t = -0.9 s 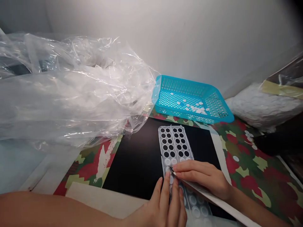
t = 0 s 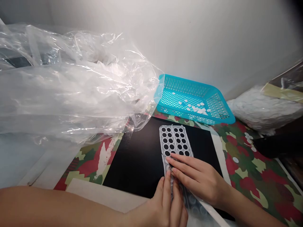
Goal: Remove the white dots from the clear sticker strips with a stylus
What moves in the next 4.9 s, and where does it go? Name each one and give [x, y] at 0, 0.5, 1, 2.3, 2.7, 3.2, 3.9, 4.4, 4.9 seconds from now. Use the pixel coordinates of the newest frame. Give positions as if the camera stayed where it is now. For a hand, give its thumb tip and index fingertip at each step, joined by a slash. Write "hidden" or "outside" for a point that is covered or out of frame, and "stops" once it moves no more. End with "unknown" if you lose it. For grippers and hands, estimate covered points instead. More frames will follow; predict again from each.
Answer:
long white stylus: [208, 208] [221, 192] [267, 155] [231, 199] [221, 205] [233, 196] [233, 181] [237, 189] [220, 205]
left hand: [179, 205]/[179, 191] [178, 206]/[180, 192] [178, 206]/[180, 190] [191, 226]/[188, 189] [190, 222]/[188, 188] [185, 215]/[188, 189] outside/[188, 190] outside/[188, 190] outside/[187, 189]
right hand: [180, 178]/[172, 174] [184, 165]/[175, 163] [223, 127]/[224, 118] [189, 176]/[180, 174] [188, 176]/[176, 172] [188, 171]/[180, 171] [185, 169]/[181, 170] [187, 173]/[183, 175] [185, 176]/[176, 173]

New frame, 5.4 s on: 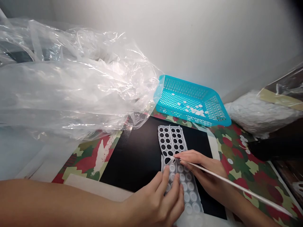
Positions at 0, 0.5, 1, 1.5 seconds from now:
long white stylus: [231, 183] [229, 182] [226, 184] [225, 189]
right hand: [187, 164]/[180, 163] [186, 167]/[180, 167] [180, 169]/[177, 171] [179, 169]/[175, 172]

